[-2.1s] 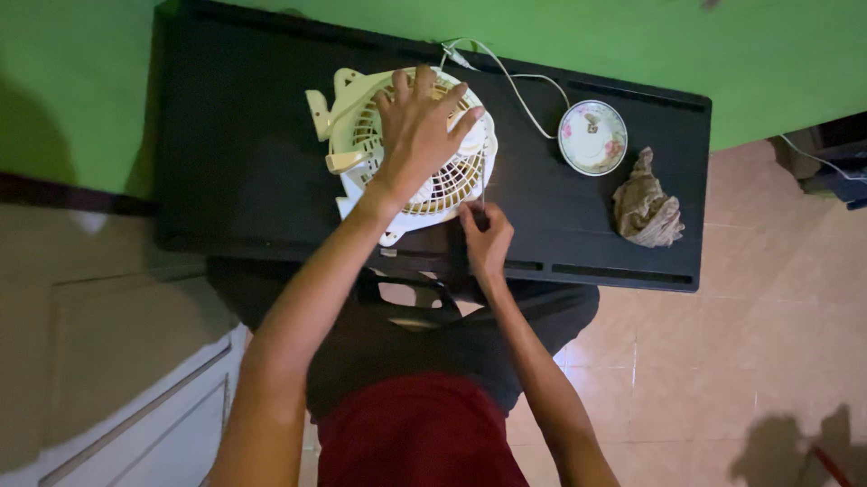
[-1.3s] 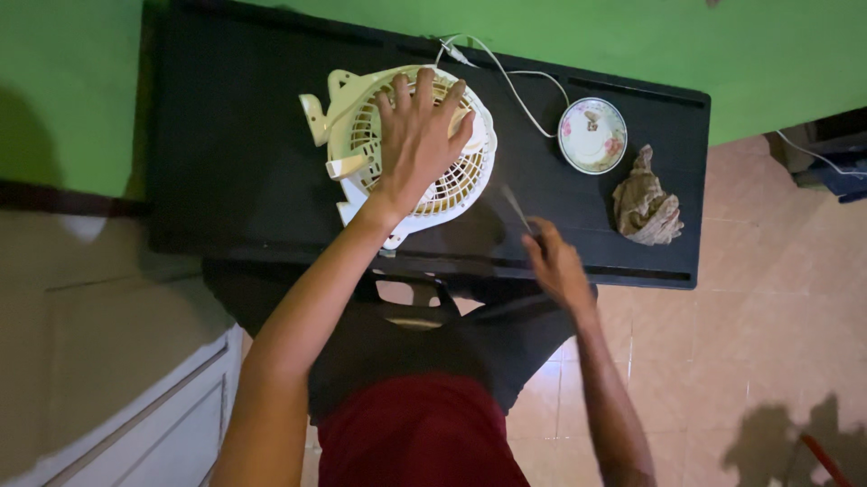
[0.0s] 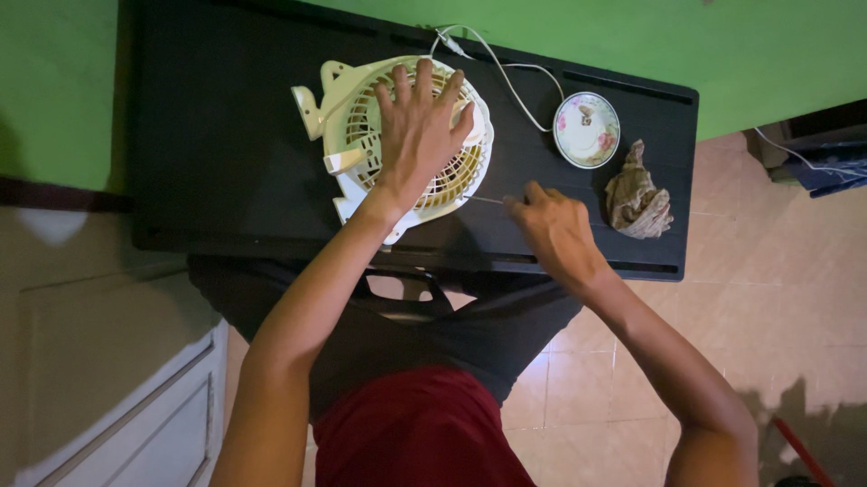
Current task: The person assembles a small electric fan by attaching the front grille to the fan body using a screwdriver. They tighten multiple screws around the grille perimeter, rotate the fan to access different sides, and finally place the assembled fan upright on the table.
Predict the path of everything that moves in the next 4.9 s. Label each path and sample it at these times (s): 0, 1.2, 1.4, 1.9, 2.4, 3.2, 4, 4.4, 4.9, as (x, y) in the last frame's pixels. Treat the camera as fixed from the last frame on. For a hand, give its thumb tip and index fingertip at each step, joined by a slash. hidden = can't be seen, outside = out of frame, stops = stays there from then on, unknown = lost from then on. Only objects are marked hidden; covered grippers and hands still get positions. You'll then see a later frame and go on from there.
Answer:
thin metal screwdriver: (507, 202) (490, 200) (484, 199) (472, 201) (477, 199) (483, 201) (488, 200) stops
right hand: (526, 215)/(510, 201) (506, 217)/(502, 210) (500, 228)/(498, 228) (486, 215)/(478, 206) (495, 214)/(492, 209) (493, 218)/(491, 213) (501, 220)/(498, 214) (507, 221)/(506, 216) (498, 204)/(493, 189)

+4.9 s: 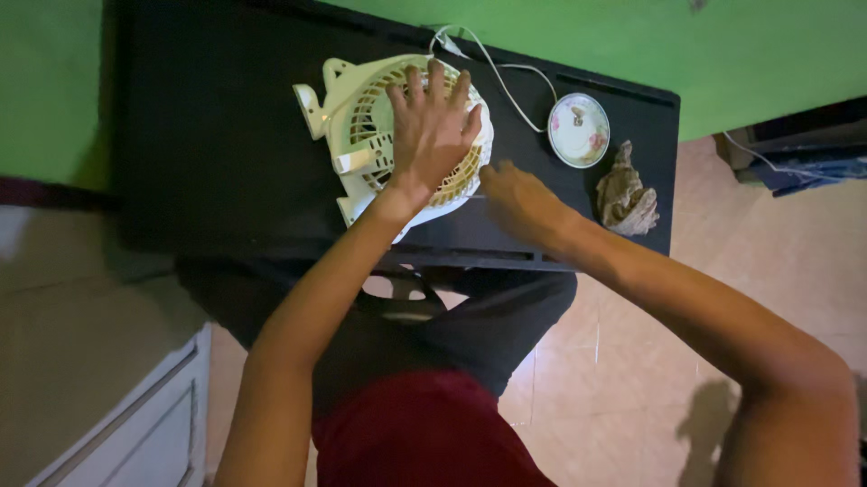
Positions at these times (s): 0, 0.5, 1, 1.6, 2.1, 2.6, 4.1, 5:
right hand: (494, 200)/(488, 185) (495, 211)/(497, 212) (500, 220)/(496, 209) (501, 214)/(480, 199) (495, 208)/(491, 199) (503, 231)/(515, 228) (499, 229)/(499, 220) (486, 217)/(489, 216)

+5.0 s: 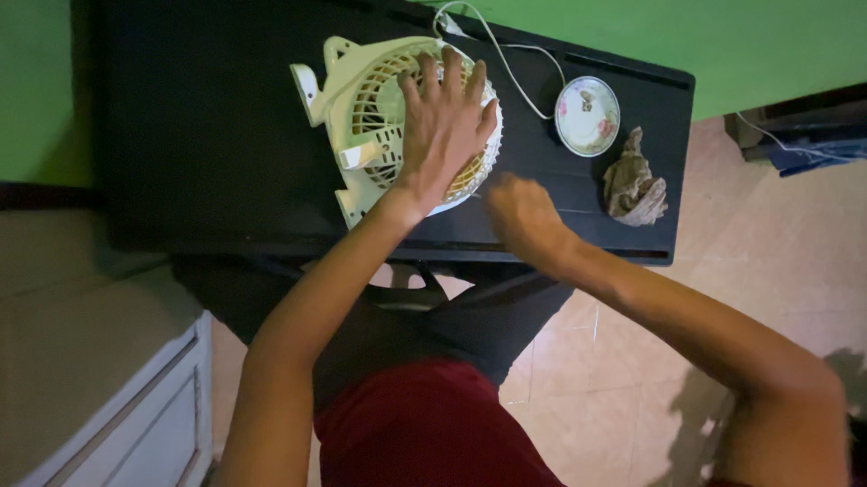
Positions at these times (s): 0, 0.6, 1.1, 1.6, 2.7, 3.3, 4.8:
thin metal screwdriver: (490, 199) (498, 198) (491, 200) (497, 199) (482, 201) (527, 215) (606, 180)
left hand: (491, 99)/(474, 57) (492, 99)/(476, 57) (494, 97)/(478, 56) (493, 97)/(476, 56) (489, 98)/(473, 57) (504, 123)/(472, 56) (454, 120)/(397, 62)
right hand: (498, 212)/(501, 211) (511, 226)/(507, 217) (508, 220)/(500, 207) (497, 212)/(507, 211) (497, 223)/(491, 205) (528, 221)/(523, 230) (598, 182)/(598, 175)

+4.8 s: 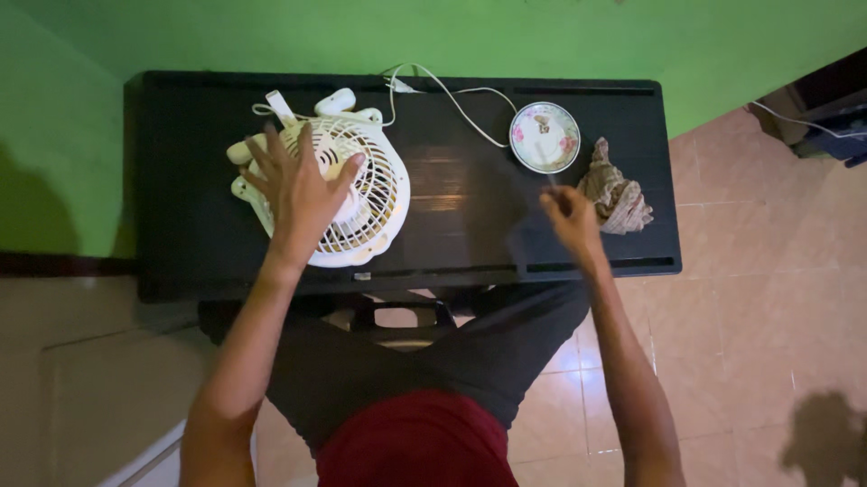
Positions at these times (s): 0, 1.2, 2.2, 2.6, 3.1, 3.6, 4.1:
thin metal screwdriver: (557, 195) (551, 128) (432, 206) (421, 225) (417, 231) (417, 231) (461, 244)
left hand: (362, 160)/(307, 123) (368, 182)/(356, 134) (374, 174)/(357, 129) (377, 177)/(357, 133) stops
right hand: (547, 198)/(550, 191) (552, 134)/(558, 135) (421, 213)/(421, 220) (406, 228)/(405, 230) (401, 232)/(401, 233) (404, 234)/(404, 230) (461, 254)/(460, 235)

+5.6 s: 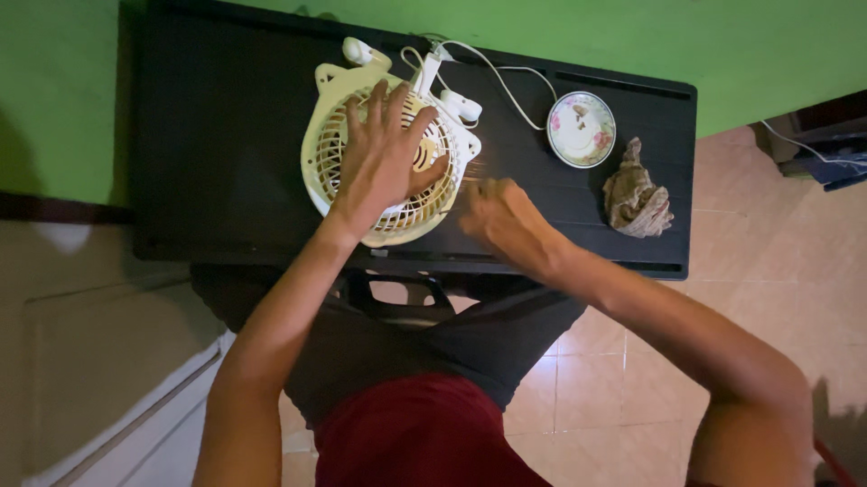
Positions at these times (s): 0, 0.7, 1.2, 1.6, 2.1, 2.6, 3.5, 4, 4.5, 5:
right hand: (493, 225)/(474, 212) (482, 225)/(461, 200) (475, 223)/(471, 220) (482, 227)/(478, 224) (474, 228)/(468, 221) (480, 230)/(468, 217) (481, 238)/(485, 236) (484, 241)/(479, 234) (480, 230)/(484, 229) (489, 235)/(489, 231)

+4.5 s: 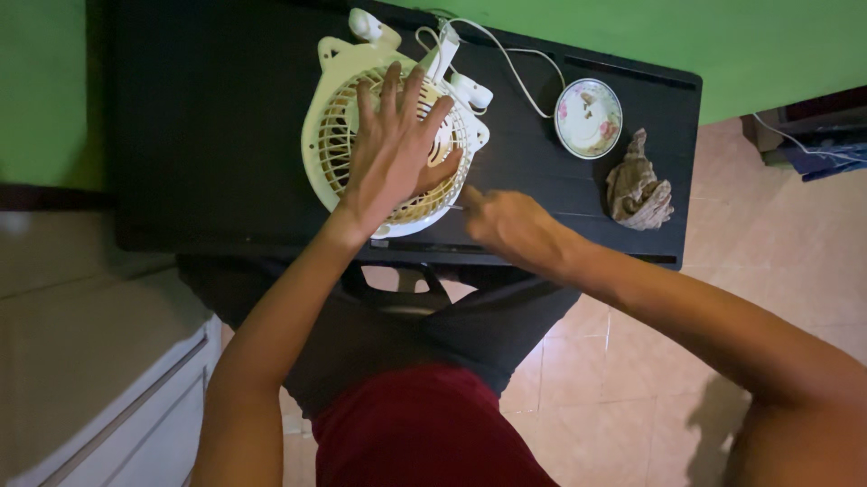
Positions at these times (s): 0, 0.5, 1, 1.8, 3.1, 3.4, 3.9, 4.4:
right hand: (483, 225)/(487, 223) (492, 230)/(492, 225) (476, 213)/(487, 218) (499, 220)/(491, 205) (487, 223)/(489, 215) (498, 233)/(504, 225) (474, 222)/(477, 208) (488, 226)/(484, 215)

